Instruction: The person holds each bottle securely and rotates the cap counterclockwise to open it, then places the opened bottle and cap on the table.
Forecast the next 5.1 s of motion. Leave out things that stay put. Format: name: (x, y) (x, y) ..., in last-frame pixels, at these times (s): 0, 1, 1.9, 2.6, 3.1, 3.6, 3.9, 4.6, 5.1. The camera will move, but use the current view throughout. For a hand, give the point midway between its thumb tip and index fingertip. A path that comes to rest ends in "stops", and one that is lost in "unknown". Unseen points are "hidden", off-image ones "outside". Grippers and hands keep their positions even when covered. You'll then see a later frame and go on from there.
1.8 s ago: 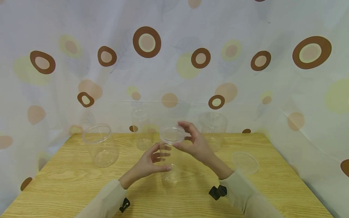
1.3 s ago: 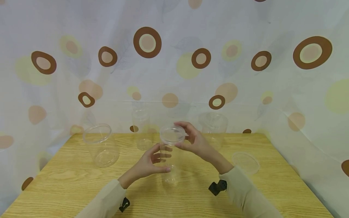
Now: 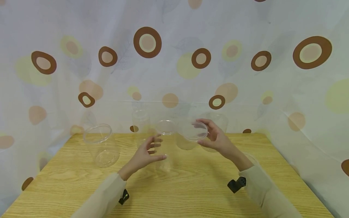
tall clear plastic bottle: (166, 148) (165, 133) stops
clear round screw cap: (195, 131) (205, 156) (212, 166) (214, 167) stops
left hand: (168, 144) (169, 130) (169, 129) (169, 129) (167, 130) (164, 134) (162, 137) (153, 141) (142, 134)
right hand: (200, 130) (208, 152) (210, 163) (211, 167) (211, 167) (209, 160) (204, 150) (187, 129) (172, 118)

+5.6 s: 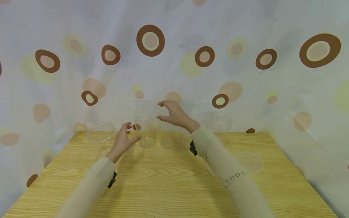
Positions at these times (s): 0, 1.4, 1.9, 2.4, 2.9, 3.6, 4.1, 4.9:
tall clear plastic bottle: (145, 128) (145, 129) (147, 132) (158, 139) (167, 146) (175, 151) (176, 154) (176, 157)
clear round screw cap: (143, 112) (143, 112) (146, 113) (155, 119) (166, 124) (175, 127) (177, 129) (177, 132)
left hand: (142, 128) (147, 128) (150, 129) (159, 135) (167, 141) (178, 144) (179, 147) (180, 150)
right hand: (162, 111) (151, 113) (153, 113) (161, 117) (171, 123) (179, 126) (181, 129) (183, 129)

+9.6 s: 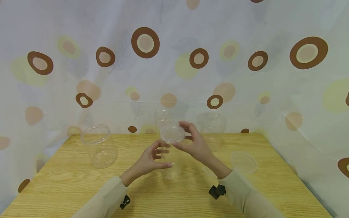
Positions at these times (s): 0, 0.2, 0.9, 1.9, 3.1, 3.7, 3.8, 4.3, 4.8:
right hand: (180, 132) (179, 132) (180, 131) (180, 133) (180, 133) (180, 132) (180, 133) (180, 133) (183, 125)

